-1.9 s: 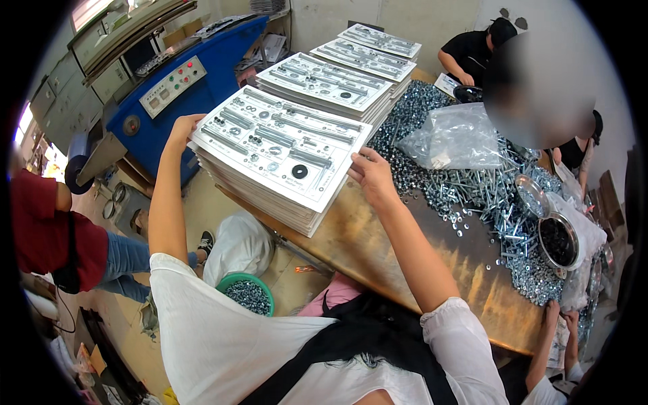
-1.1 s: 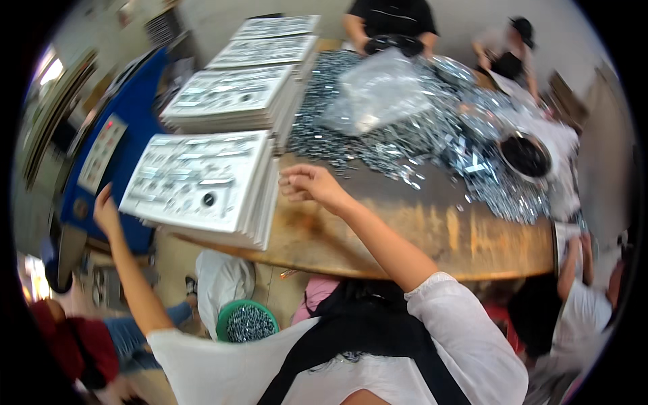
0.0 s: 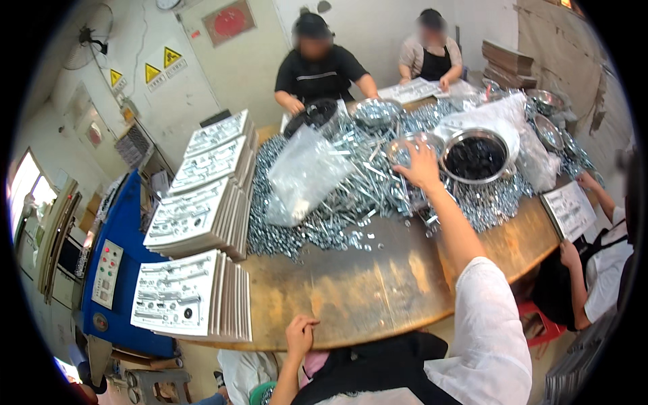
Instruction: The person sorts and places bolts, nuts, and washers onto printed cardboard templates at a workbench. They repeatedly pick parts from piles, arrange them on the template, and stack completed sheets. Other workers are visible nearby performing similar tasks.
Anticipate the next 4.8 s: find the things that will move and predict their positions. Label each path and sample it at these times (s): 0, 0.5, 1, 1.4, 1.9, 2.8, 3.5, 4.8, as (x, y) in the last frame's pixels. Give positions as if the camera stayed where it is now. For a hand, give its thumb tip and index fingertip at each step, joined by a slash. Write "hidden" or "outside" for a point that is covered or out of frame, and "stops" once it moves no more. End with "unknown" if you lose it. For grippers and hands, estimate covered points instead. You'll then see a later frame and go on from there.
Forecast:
handful of silver washers: hidden hidden hidden hidden (413, 156) (369, 219) (366, 240) (366, 240)
partly filled cardboard template: hidden hidden hidden hidden (493, 254) (493, 254) (493, 254) (506, 264)
left hand: (309, 324)/(317, 321) (310, 323)/(317, 321) (318, 319)/(323, 317) (317, 319)/(322, 317) (311, 322)/(318, 320) (311, 320)/(317, 318) (320, 313)/(323, 311) (486, 301)/(490, 303)
right hand: (396, 167)/(408, 144) (401, 173)/(406, 159) (411, 168)/(413, 155) (416, 171)/(418, 156) (408, 156)/(413, 156) (361, 214)/(366, 217) (383, 234)/(380, 222) (537, 283)/(540, 275)

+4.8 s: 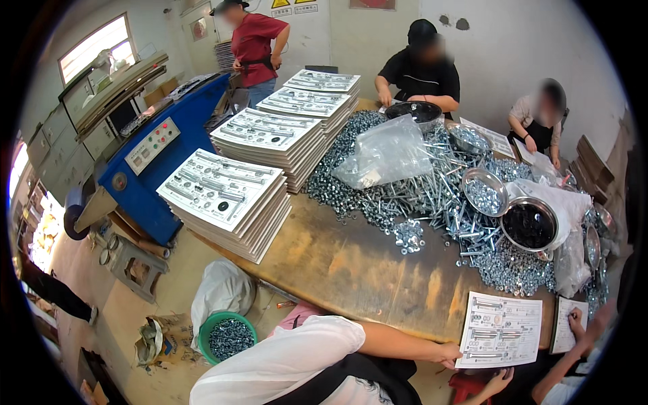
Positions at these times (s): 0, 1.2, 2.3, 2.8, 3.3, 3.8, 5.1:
partly filled cardboard template: (500, 330) (407, 314) (366, 290) (369, 290) (369, 289) (370, 291) (370, 296)
left hand: (463, 355)/(464, 360) (346, 325)/(349, 331) (307, 295)/(310, 289) (307, 286)/(310, 283) (317, 271)/(314, 272) (316, 270)/(317, 270) (311, 264)/(312, 263)
right hand: (506, 371)/(513, 366) (488, 342)/(486, 339) (449, 308)/(448, 300) (450, 306)/(450, 297) (450, 313)/(452, 305) (448, 310)/(450, 302) (440, 212)/(445, 215)

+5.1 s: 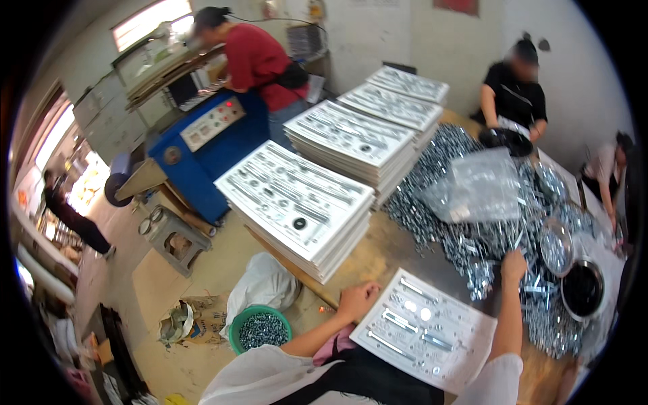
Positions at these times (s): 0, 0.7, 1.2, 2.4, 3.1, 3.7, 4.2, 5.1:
long steel bolt: (518, 243) (516, 252) (491, 281) (469, 328) (470, 330) (456, 326) stops
long steel bolt: hidden hidden hidden hidden hidden hidden (507, 247) (480, 313)
left hand: (373, 290)/(374, 288) (373, 288)/(374, 287) (407, 284)/(409, 280) (444, 321)/(450, 320) (445, 323)/(452, 319) (435, 318)/(441, 317) (418, 317)/(424, 315) (467, 297)/(465, 290)
right hand: (504, 250)/(507, 255) (517, 247)/(514, 259) (502, 294)/(493, 306) (477, 337)/(478, 330) (488, 332)/(487, 325) (502, 258)/(503, 252) (501, 255)/(503, 254) (490, 323)/(491, 316)

